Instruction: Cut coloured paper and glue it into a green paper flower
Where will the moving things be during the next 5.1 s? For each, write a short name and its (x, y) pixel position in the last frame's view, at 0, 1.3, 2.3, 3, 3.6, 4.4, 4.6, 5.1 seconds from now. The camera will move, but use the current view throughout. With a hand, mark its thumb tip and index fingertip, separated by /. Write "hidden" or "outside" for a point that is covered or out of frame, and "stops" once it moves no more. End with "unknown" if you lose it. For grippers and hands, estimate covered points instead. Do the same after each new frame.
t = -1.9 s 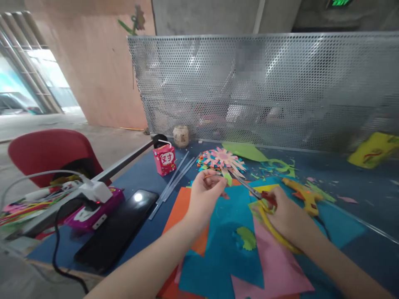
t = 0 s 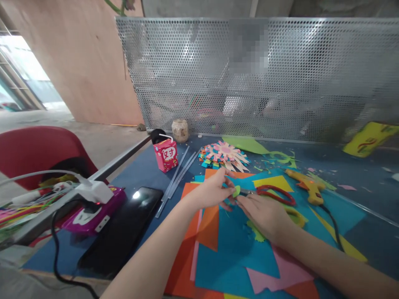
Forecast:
small green paper piece: (236, 191) (232, 182) (233, 183) (230, 185) (220, 179) (231, 177) (230, 181) (236, 186)
left hand: (234, 190)/(235, 180) (230, 182)/(227, 171) (231, 186)/(227, 172) (230, 186)/(225, 173) (222, 173)/(217, 164) (228, 171)/(228, 171) (230, 174)/(229, 173) (234, 190)/(233, 181)
right hand: (244, 204)/(235, 199) (253, 206)/(237, 192) (235, 218)/(229, 198) (233, 208)/(222, 201) (244, 193)/(240, 182) (259, 153)/(260, 149) (244, 174)/(245, 172) (242, 189)/(238, 185)

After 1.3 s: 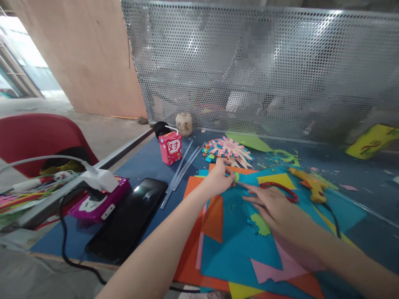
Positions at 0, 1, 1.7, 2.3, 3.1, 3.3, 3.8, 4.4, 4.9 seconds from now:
small green paper piece: (236, 177) (236, 178) (233, 179) (224, 173) (235, 171) (234, 176) (240, 181) (243, 180) (246, 181)
left hand: (234, 176)/(232, 166) (235, 180)/(232, 167) (234, 180)/(229, 167) (226, 167)/(222, 159) (233, 166)/(232, 165) (234, 168)/(233, 168) (239, 185)/(238, 176) (251, 185)/(245, 175) (254, 180)/(243, 173)
right hand: (257, 200)/(241, 186) (238, 211)/(233, 192) (237, 201)/(226, 194) (249, 187)/(246, 177) (264, 150)/(264, 146) (248, 169)/(249, 167) (246, 183)/(242, 180) (247, 180)/(249, 184) (247, 179)/(248, 183)

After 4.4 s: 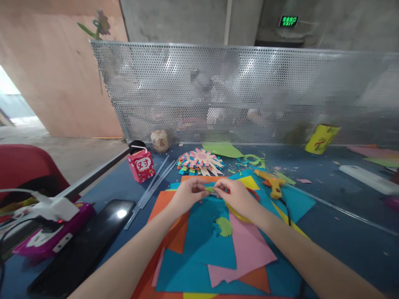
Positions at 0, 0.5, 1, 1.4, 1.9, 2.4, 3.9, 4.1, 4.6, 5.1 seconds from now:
small green paper piece: (210, 190) (212, 191) (211, 190) (219, 206) (212, 202) (210, 205) stops
green serrated paper ring: (223, 227) (223, 227) (223, 227) (223, 227) (223, 227) hidden (222, 215) (222, 213) (220, 213) (217, 211)
left hand: (213, 194)/(209, 185) (213, 189)/(207, 184) (212, 188)/(208, 183) (216, 205)/(217, 202) (199, 201)/(203, 201) (205, 209)/(210, 207) (205, 200)/(205, 198) (212, 204)/(208, 200) (219, 205)/(214, 198) (217, 205)/(211, 197)
right hand: (212, 189)/(214, 193) (211, 189)/(214, 192) (212, 188)/(214, 191) (211, 196)/(214, 199) (214, 212)/(221, 210) (217, 225)/(223, 226) (229, 208)/(221, 209) (228, 199)/(226, 200) (227, 202)/(224, 201) (223, 209)/(220, 202)

